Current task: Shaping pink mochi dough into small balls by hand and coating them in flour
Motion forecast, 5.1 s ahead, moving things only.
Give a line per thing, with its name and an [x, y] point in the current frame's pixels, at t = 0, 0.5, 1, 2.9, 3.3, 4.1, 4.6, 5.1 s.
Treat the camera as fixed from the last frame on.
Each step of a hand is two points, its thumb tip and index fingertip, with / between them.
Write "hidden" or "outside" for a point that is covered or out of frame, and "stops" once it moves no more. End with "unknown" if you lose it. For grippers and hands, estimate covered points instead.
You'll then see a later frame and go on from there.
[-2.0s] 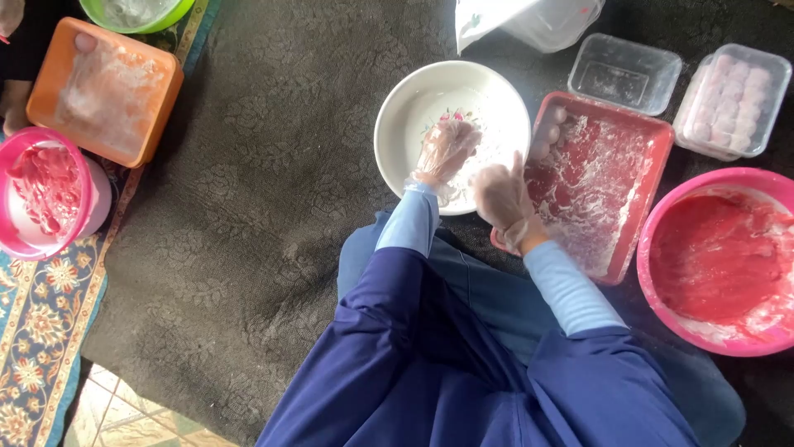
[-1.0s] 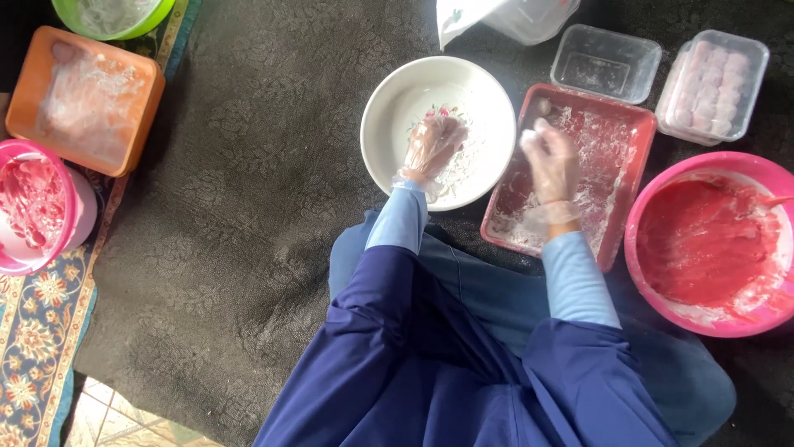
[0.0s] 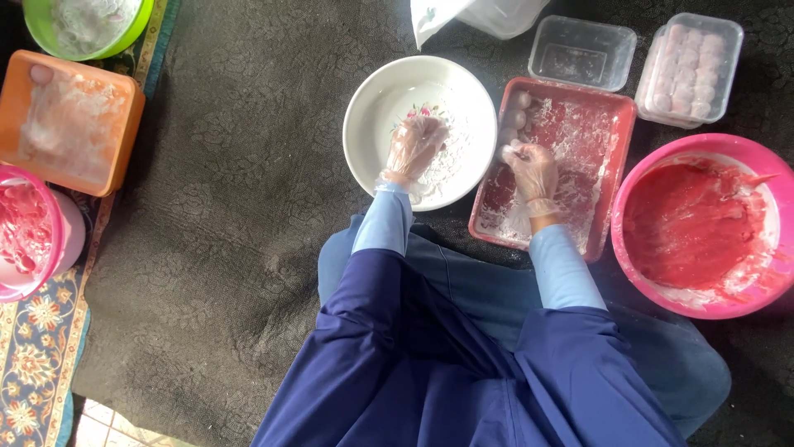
flour-coated mochi ball: [510, 153] [509, 153] [504, 150] [541, 178] stops
left hand: [443, 130]/[447, 140] [445, 130]/[446, 141] [444, 129]/[446, 138] [623, 224]/[614, 209] [653, 238]/[646, 223] [635, 225]/[636, 214] [631, 223]/[630, 209] [638, 225]/[637, 211]
right hand: [500, 154]/[512, 150] [508, 159]/[511, 159] [505, 161]/[504, 144] [629, 217]/[650, 199] [635, 226]/[639, 208] [638, 231]/[653, 197] [664, 218]/[651, 221] [654, 220]/[654, 215]

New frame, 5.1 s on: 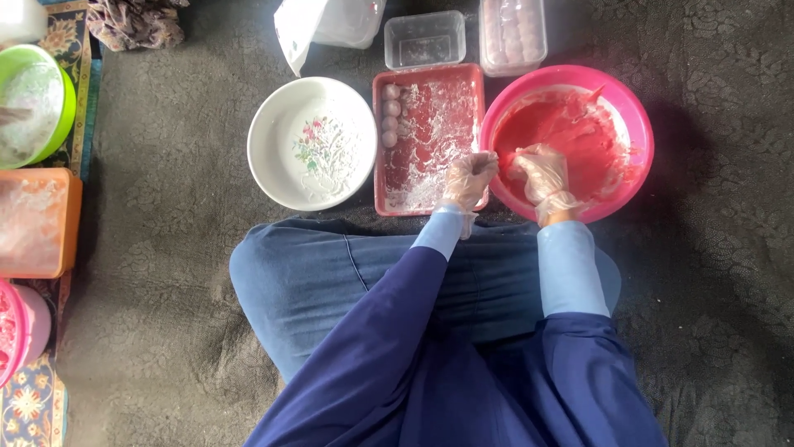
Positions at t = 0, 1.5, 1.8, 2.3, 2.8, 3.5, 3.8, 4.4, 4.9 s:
piece of pink mochi dough: [511, 165] [426, 191] [438, 204] [441, 201] [435, 201] [437, 204] [435, 202] [443, 199] [428, 189]
left hand: [498, 167]/[497, 157] [435, 198]/[432, 186] [441, 207]/[438, 198] [436, 197]/[434, 194] [435, 196]/[432, 191] [444, 203]/[438, 197] [440, 201]/[435, 196] [439, 198]/[433, 195] [425, 182]/[425, 180]
right hand: [512, 160]/[514, 157] [453, 193]/[457, 169] [427, 224]/[426, 193] [441, 204]/[442, 194] [429, 223]/[426, 193] [440, 206]/[441, 204] [440, 208]/[438, 205] [450, 196]/[451, 194] [534, 155]/[531, 148]

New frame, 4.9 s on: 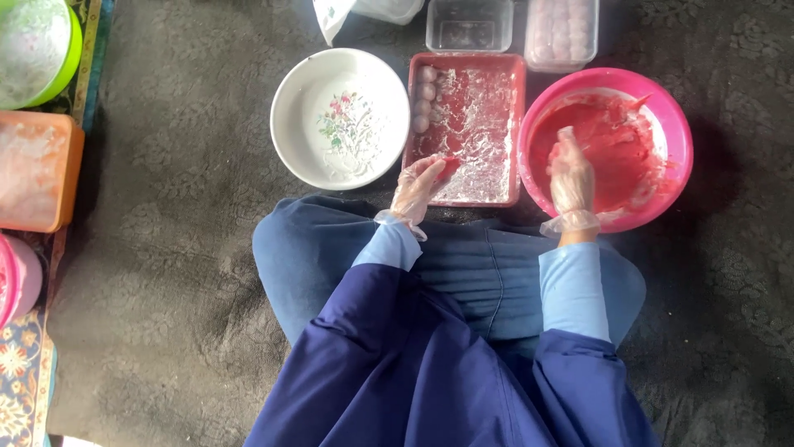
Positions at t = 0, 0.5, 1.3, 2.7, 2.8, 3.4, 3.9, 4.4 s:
piece of pink mochi dough: [448, 166] [455, 164] [460, 176] [450, 169] [449, 169] [460, 175] [468, 171] [471, 168]
left hand: [447, 159]/[446, 157] [447, 165]/[447, 156] [460, 173]/[456, 165] [453, 163]/[445, 155] [450, 165]/[443, 157] [459, 171]/[454, 164] [451, 164]/[447, 162] [455, 165]/[453, 160]
right hand: [563, 143]/[561, 136] [552, 149]/[560, 134] [458, 174]/[463, 169] [457, 197]/[459, 152] [460, 186]/[468, 147] [460, 183]/[464, 172] [485, 170]/[494, 161] [483, 169]/[485, 159]

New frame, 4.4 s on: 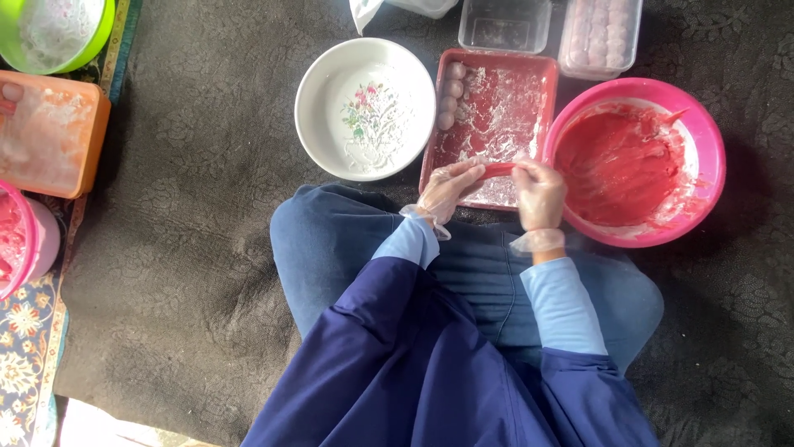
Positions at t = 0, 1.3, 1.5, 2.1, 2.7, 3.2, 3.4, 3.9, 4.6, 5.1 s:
piece of pink mochi dough: [498, 169] [488, 176] [490, 173] [497, 167] [473, 165] [484, 176] [484, 177] [492, 171] [486, 167] [488, 174]
left hand: [482, 164]/[480, 159] [479, 170]/[472, 164] [476, 166]/[470, 161] [470, 161]/[463, 158] [476, 164]/[471, 154] [492, 176]/[487, 166] [479, 175]/[475, 165] [480, 170]/[476, 161] [478, 163]/[481, 154] [487, 172]/[482, 159]
right hand: [510, 172]/[513, 161] [491, 176]/[499, 168] [500, 173]/[508, 164] [519, 166]/[528, 158] [483, 178]/[485, 155] [480, 182]/[485, 170] [488, 180]/[493, 172] [504, 171]/[510, 164] [494, 175]/[495, 158] [478, 184]/[486, 159]

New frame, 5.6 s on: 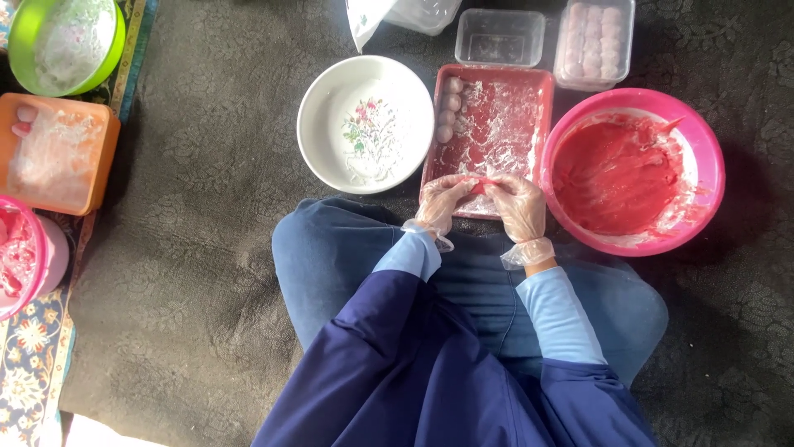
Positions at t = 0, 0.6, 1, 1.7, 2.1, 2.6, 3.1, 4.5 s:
right hand: [480, 187]/[487, 178] [505, 181]/[509, 169] [490, 185]/[486, 166] [468, 184]/[472, 169] [483, 184]/[488, 176] [501, 182]/[506, 171] [490, 186]/[487, 165] [505, 178]/[510, 169]

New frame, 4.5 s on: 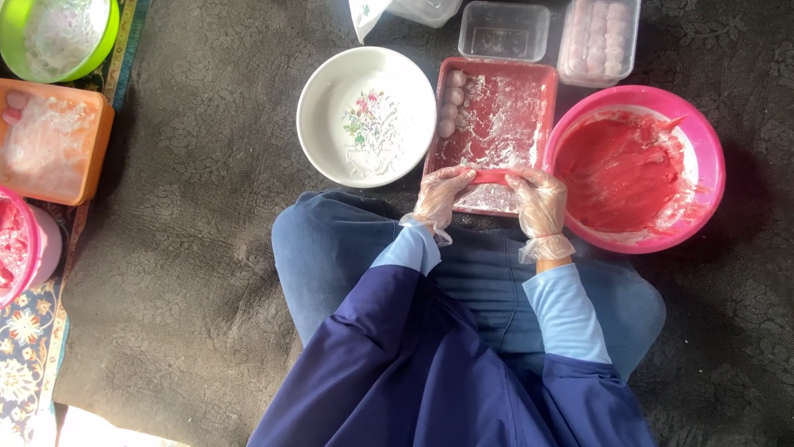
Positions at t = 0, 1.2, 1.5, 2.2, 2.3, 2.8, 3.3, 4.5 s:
piece of pink mochi dough: [490, 176] [476, 175] [484, 179] [489, 177] [490, 176] [494, 177] [480, 167] [450, 200]
left hand: [476, 170]/[469, 166] [472, 169]/[472, 163] [489, 178]/[483, 167] [483, 177]/[476, 171] [480, 177]/[473, 171] [473, 171]/[466, 167] [473, 171]/[469, 164] [441, 193]/[440, 187]
right hand: [507, 177]/[512, 168] [475, 185]/[486, 160] [471, 191]/[478, 164] [495, 182]/[502, 172] [497, 181]/[506, 171] [518, 177]/[529, 168] [482, 183]/[485, 158] [463, 208]/[470, 193]

